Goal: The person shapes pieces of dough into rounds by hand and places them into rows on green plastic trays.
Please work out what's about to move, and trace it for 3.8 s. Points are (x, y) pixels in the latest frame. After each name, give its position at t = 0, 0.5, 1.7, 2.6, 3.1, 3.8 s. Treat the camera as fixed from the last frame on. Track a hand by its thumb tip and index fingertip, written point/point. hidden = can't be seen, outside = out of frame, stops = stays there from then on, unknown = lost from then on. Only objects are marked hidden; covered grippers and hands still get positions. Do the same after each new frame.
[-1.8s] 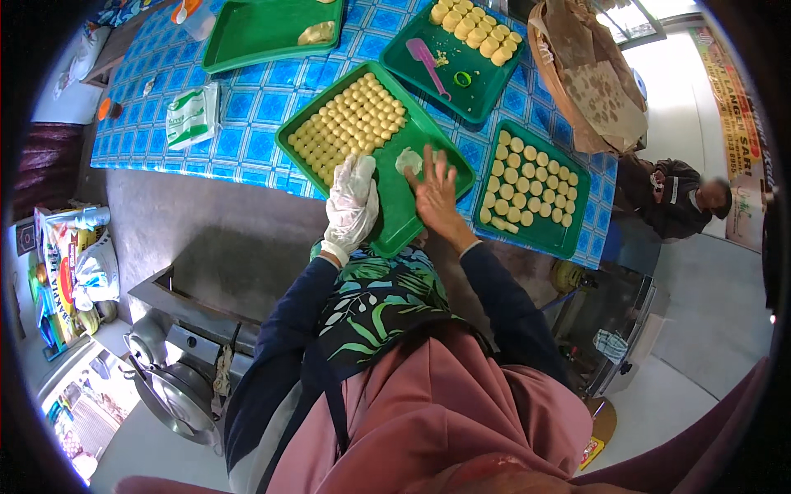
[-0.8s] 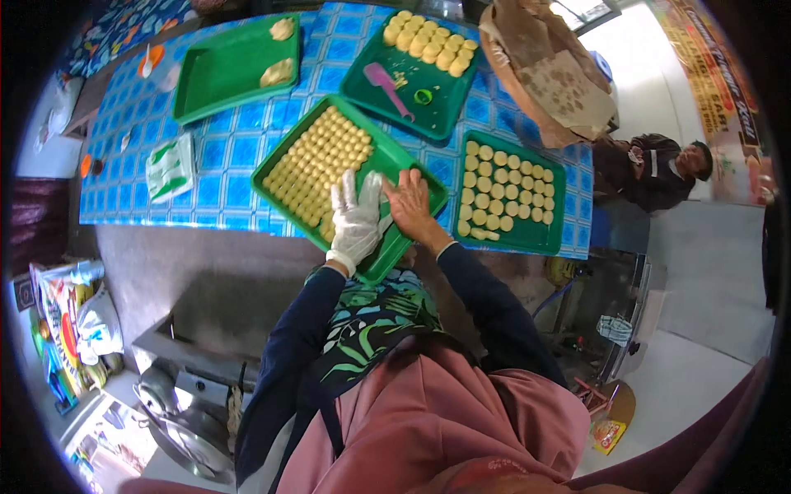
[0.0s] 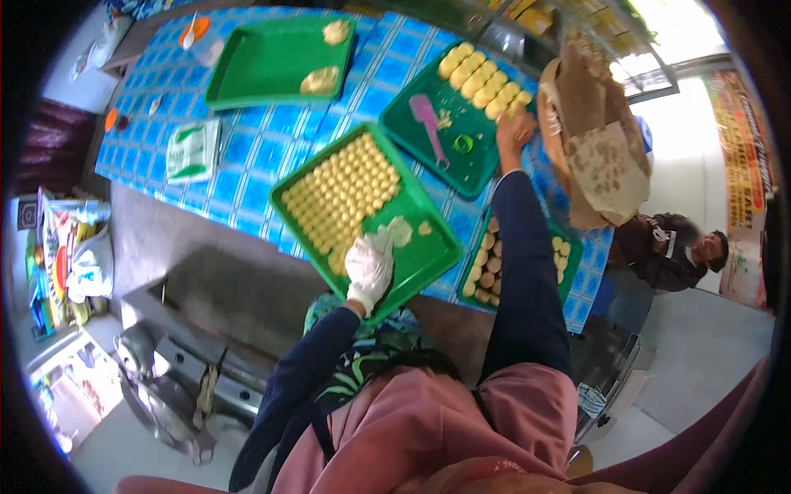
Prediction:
thin pale dough wrapper: (399, 231) (399, 231) (397, 225) (399, 229) (409, 239) (409, 246)
yellow filling disc: (513, 111) (505, 120) (402, 231) (405, 231) (415, 247) hidden
left hand: (388, 245)/(386, 234) (392, 233)/(383, 241) (389, 231)/(384, 228) (395, 230)/(398, 226) (399, 238)/(409, 227) (403, 244)/(408, 232)
right hand: (500, 112)/(514, 103) (488, 127)/(509, 112) (403, 232)/(406, 217) (405, 228)/(405, 221) (429, 229)/(426, 222) (416, 264)/(414, 235)

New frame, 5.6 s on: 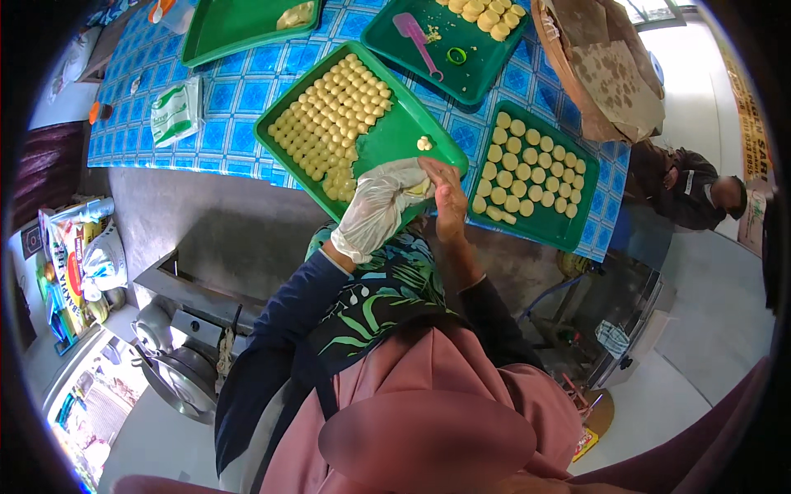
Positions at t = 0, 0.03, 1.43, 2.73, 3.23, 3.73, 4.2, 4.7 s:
thin pale dough wrapper: (420, 186) (420, 185) (414, 176) (419, 171) (448, 179) (462, 179) (489, 181) (510, 196)
left hand: (418, 188)/(424, 168) (425, 194)/(429, 170) (405, 170)/(419, 159) (414, 165)/(427, 155) (431, 171)/(445, 159) (439, 153)/(471, 146) (466, 168)/(485, 155) (497, 183)/(508, 173)
right hand: (438, 184)/(420, 161) (442, 183)/(420, 160) (426, 178)/(425, 158) (461, 181)/(432, 159) (476, 195)/(441, 166) (478, 195)/(473, 149) (474, 196)/(509, 164) (493, 205)/(523, 164)

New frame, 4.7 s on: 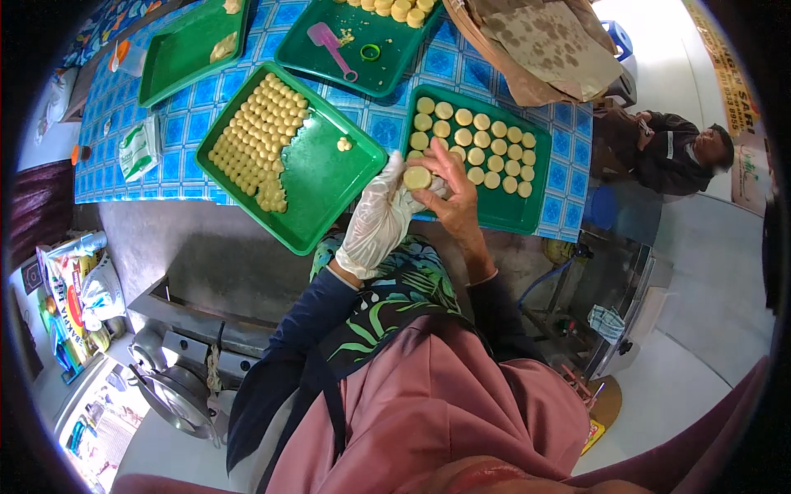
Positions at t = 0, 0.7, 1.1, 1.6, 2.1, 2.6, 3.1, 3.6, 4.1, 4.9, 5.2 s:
thin pale dough wrapper: (417, 179) (463, 179) (480, 182) (484, 197) (483, 195) (466, 194) stops
thin pale dough wrapper: hidden hidden hidden hidden hidden hidden hidden (280, 172) (303, 171) (297, 170) (295, 170)
left hand: (404, 169)/(420, 157) (448, 188)/(450, 161) (450, 168)/(462, 160) (296, 151)/(315, 141) (222, 198)/(238, 182) (194, 209)/(213, 189) (177, 226)/(190, 207) (190, 204)/(204, 191) (306, 196)/(310, 163) (254, 207)/(253, 184) (263, 206)/(260, 180)
right hand: (410, 193)/(432, 143) (442, 191)/(479, 151) (456, 188)/(466, 170) (476, 199)/(485, 189) (476, 202)/(488, 189) (322, 151)/(318, 139) (299, 160)/(306, 149) (287, 167)/(293, 165) (338, 176)/(317, 146) (308, 130)/(279, 117) (303, 129)/(280, 118)

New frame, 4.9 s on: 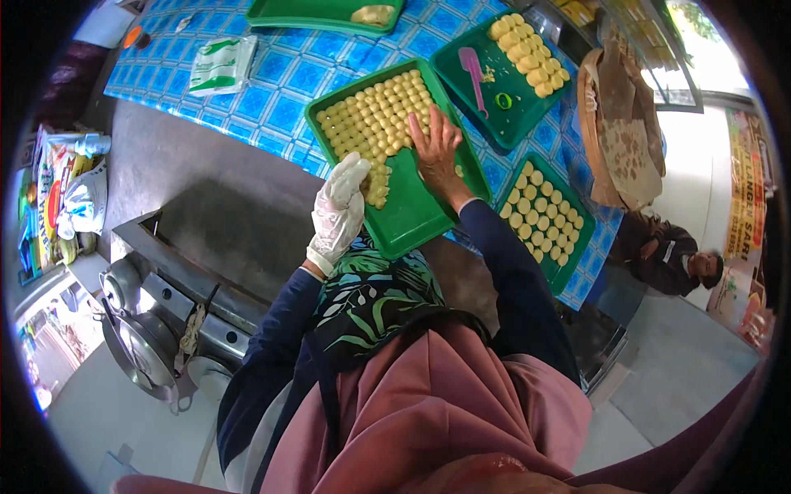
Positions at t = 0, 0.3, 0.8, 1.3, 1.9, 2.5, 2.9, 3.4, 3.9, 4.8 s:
yellow filling disc: hidden hidden hidden hidden (546, 86) (546, 86) (550, 89) (533, 74) (482, 128) (425, 166)
left hand: (354, 190)/(365, 167) (365, 193)/(378, 168) (422, 198)/(424, 161) (410, 194)/(418, 172) (358, 175)/(367, 155) (417, 204)/(423, 173) (403, 183)/(397, 167) (411, 179)/(404, 182) (412, 173)/(415, 174) (413, 167)/(406, 158)
right hand: (421, 137)/(408, 114) (421, 136)/(411, 116) (440, 183)/(432, 161) (441, 175)/(432, 151) (418, 136)/(402, 110) (439, 194)/(427, 175) (538, 92)/(548, 87) (527, 67)/(547, 60) (479, 132)/(494, 114) (420, 176)/(427, 159)

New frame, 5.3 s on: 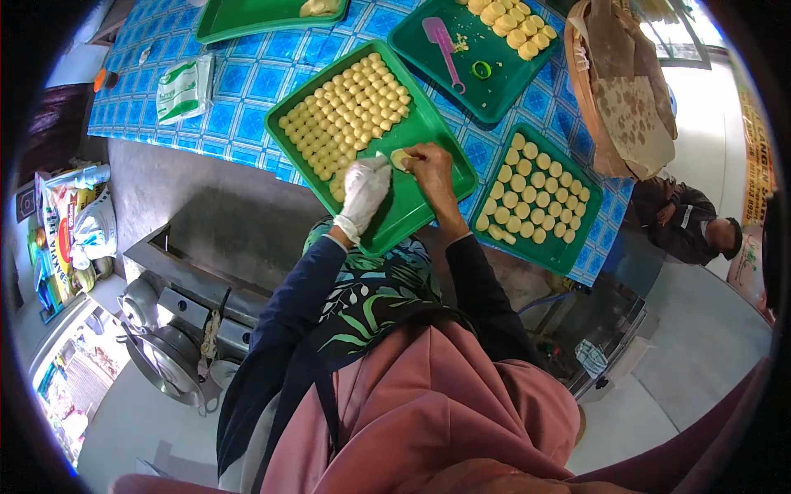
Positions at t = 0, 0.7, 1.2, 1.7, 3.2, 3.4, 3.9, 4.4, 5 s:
thin pale dough wrapper: (400, 161) (411, 163) (413, 169) (414, 174) (423, 218) (422, 221) (428, 212) (428, 203) (437, 207)
yellow filling disc: (400, 158) (412, 159) (414, 169) (411, 173) (424, 226) (423, 229) (430, 219) (430, 209) (440, 213)
left hand: (388, 163)/(389, 166) (406, 160)/(414, 153) (417, 170)/(420, 152) (405, 173)/(410, 156) (421, 206)/(431, 200) (418, 213)/(428, 203) (422, 215)/(428, 194) (422, 214)/(428, 195) (426, 203)/(437, 190)
right hand: (400, 163)/(404, 152) (415, 157)/(414, 158) (422, 160)/(420, 161) (427, 176)/(427, 162) (450, 208)/(430, 198) (439, 229)/(428, 201) (456, 212)/(428, 179) (445, 192)/(431, 177) (448, 193)/(441, 184)

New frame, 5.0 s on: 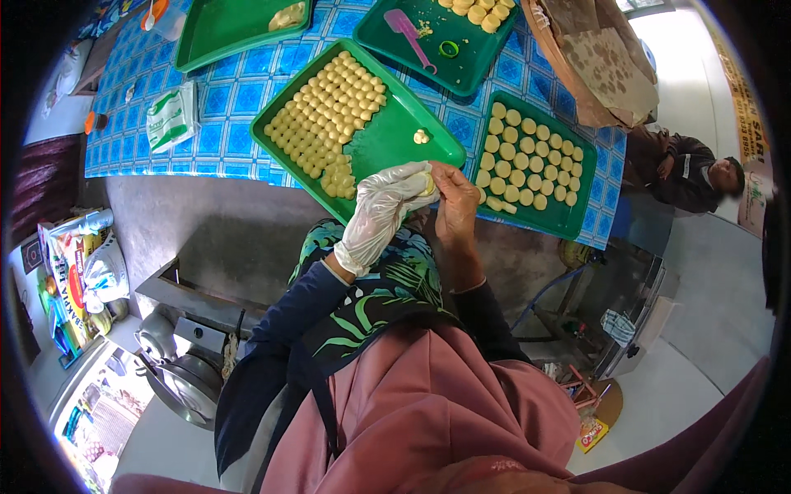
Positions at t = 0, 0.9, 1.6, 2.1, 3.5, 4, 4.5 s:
thin pale dough wrapper: (428, 184) (422, 192) (416, 191) (415, 187) (449, 158) (477, 165) (504, 170)
left hand: (414, 179)/(424, 166) (411, 180)/(423, 170) (405, 180)/(416, 171) (403, 182)/(411, 167) (429, 144)/(451, 132) (461, 152)/(482, 142) (487, 162)/(498, 146)
right hand: (436, 169)/(428, 162) (426, 191)/(422, 168) (425, 187)/(422, 171) (421, 187)/(424, 178) (484, 171)/(459, 121) (467, 178)/(489, 146) (505, 190)/(530, 160)

